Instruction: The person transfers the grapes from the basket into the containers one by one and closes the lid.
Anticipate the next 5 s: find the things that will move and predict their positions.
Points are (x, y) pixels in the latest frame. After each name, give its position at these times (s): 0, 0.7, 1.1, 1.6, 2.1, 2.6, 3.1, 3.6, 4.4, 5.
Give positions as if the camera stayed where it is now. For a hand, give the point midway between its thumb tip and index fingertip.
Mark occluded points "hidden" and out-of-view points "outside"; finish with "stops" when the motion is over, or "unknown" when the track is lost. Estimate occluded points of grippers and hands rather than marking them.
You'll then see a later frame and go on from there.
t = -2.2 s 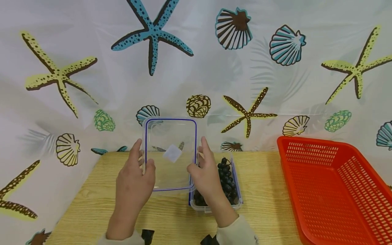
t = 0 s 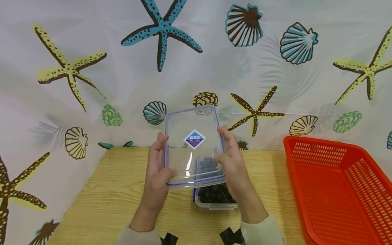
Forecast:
clear plastic lid with blue rim: (194, 146) (213, 156) (220, 168) (220, 172) stops
left hand: (164, 150) (182, 157) (189, 163) (190, 167) stops
right hand: (205, 139) (220, 149) (224, 161) (224, 165) (223, 168) (223, 167) (223, 168) (226, 167) (224, 165) (221, 166)

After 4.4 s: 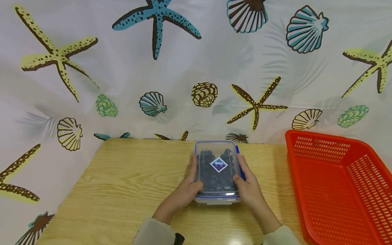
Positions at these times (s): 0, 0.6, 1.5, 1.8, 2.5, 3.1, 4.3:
left hand: (188, 164) (188, 164) (196, 165) (200, 167) (201, 171) (202, 173) (196, 166)

